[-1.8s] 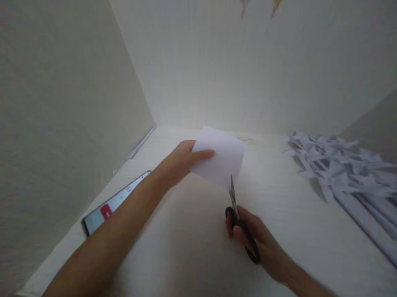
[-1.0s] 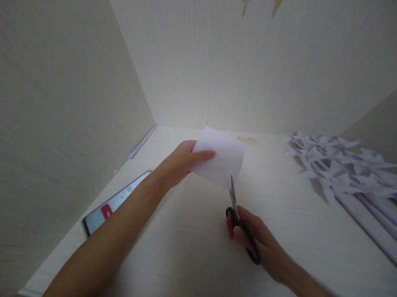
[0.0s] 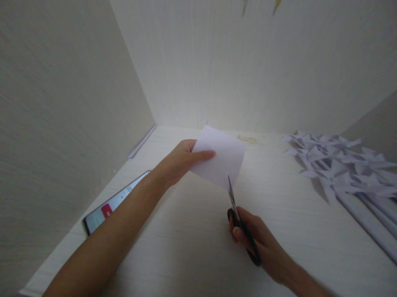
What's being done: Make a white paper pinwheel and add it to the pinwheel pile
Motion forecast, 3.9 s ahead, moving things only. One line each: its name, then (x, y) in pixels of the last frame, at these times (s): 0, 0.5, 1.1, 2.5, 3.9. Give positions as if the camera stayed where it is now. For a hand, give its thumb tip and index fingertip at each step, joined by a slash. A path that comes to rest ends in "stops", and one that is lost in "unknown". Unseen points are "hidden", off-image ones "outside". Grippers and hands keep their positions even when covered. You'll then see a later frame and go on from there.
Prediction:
white square paper sheet: (218, 157) (218, 156) (218, 157) (224, 163) (224, 142)
black-handled scissors: (236, 215) (236, 216) (235, 215) (236, 213) (243, 210)
left hand: (218, 154)/(218, 155) (217, 155)/(218, 154) (218, 154)/(218, 155) (223, 164)/(222, 164) (221, 149)/(217, 151)
right hand: (229, 227)/(236, 236) (228, 226)/(237, 238) (228, 225)/(241, 237) (229, 223)/(238, 236) (239, 219)/(233, 225)

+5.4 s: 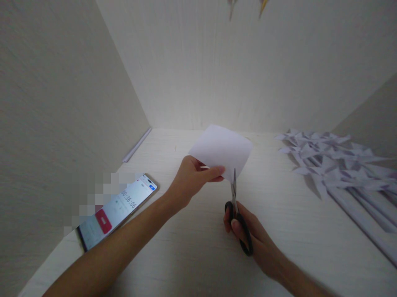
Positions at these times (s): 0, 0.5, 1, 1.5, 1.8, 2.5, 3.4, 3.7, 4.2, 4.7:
white square paper sheet: (221, 150) (222, 151) (223, 150) (222, 149) (222, 148) (230, 159) (232, 158) (231, 159) (237, 160) (226, 148)
left hand: (229, 168)/(225, 159) (228, 170)/(225, 158) (228, 170)/(225, 159) (228, 170)/(225, 158) (228, 171)/(223, 157) (234, 182)/(230, 171) (234, 182)/(230, 170) (226, 167)/(223, 162) (220, 168)/(220, 166) (228, 169)/(225, 161)
right hand: (229, 218)/(228, 226) (228, 218)/(229, 226) (227, 218)/(233, 230) (226, 217)/(235, 230) (226, 217)/(235, 230) (230, 216)/(234, 226) (229, 214)/(237, 229) (227, 214)/(236, 229) (233, 217)/(235, 230) (234, 214)/(233, 224)

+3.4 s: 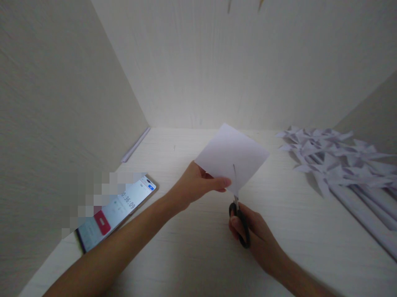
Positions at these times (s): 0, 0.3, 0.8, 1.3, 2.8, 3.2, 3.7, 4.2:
white square paper sheet: (231, 157) (231, 158) (237, 159) (226, 147) (220, 144) stops
left hand: (234, 182)/(230, 169) (226, 166)/(223, 162) (220, 168)/(220, 166) (228, 168)/(225, 160) (224, 162)/(218, 146) (225, 163)/(220, 149) stops
right hand: (229, 214)/(238, 230) (227, 215)/(237, 229) (233, 217)/(236, 230) (235, 214)/(233, 225) (229, 219)/(229, 228) (229, 220)/(230, 229) (227, 219)/(232, 230) (227, 218)/(234, 231)

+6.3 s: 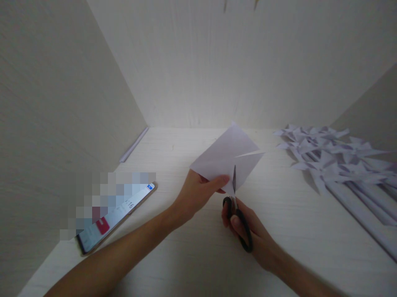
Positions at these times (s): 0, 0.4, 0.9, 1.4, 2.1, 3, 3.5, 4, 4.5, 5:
white square paper sheet: (230, 158) (229, 158) (228, 158) (227, 158) (226, 158) (226, 159) (223, 155) (226, 172) (204, 144) (209, 147)
left hand: (232, 176)/(229, 172) (231, 177)/(229, 171) (230, 177)/(228, 173) (230, 176)/(227, 173) (229, 176)/(227, 171) (230, 176)/(227, 173) (210, 158)/(206, 161) (228, 189)/(229, 185) (216, 159)/(216, 155) (220, 163)/(218, 162)
right hand: (229, 215)/(230, 221) (228, 212)/(229, 220) (226, 212)/(231, 223) (224, 211)/(231, 222) (224, 211)/(231, 224) (223, 210)/(231, 222) (224, 211)/(231, 224) (229, 210)/(230, 222) (228, 216)/(229, 222) (226, 220)/(228, 226)

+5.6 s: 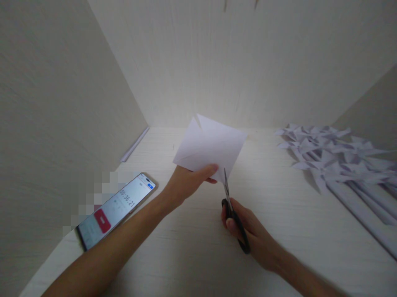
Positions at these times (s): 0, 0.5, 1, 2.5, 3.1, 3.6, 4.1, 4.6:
white square paper sheet: (210, 147) (209, 146) (209, 145) (208, 146) (208, 146) (212, 150) (219, 156) (222, 161)
left hand: (220, 164)/(218, 163) (220, 165)/(217, 163) (220, 166)/(217, 164) (219, 167)/(215, 164) (219, 167)/(215, 164) (220, 171)/(217, 167) (223, 177)/(221, 182) (224, 182)/(225, 187)

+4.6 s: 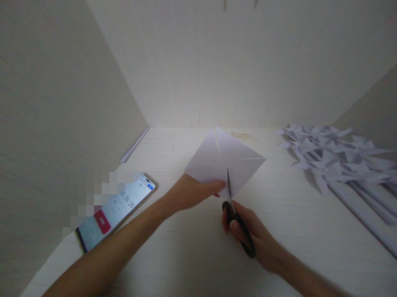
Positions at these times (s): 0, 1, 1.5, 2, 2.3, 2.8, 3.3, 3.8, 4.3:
white square paper sheet: (223, 161) (221, 162) (219, 162) (219, 162) (219, 161) (219, 161) (199, 146) (211, 175) (207, 174)
black-handled scissors: (233, 209) (232, 209) (231, 208) (231, 206) (231, 206) (230, 206) (228, 206) (249, 180) (244, 178)
left hand: (224, 183)/(225, 188) (224, 184)/(224, 186) (223, 183)/(224, 186) (222, 183)/(223, 187) (221, 183)/(222, 187) (222, 182)/(222, 187) (212, 160)/(211, 157) (222, 190)/(221, 187) (221, 186)/(219, 194)
right hand: (229, 221)/(227, 227) (227, 219)/(231, 229) (226, 217)/(232, 229) (225, 215)/(234, 228) (223, 215)/(232, 228) (222, 216)/(231, 227) (220, 217)/(230, 227) (226, 188)/(235, 191) (224, 189)/(232, 188)

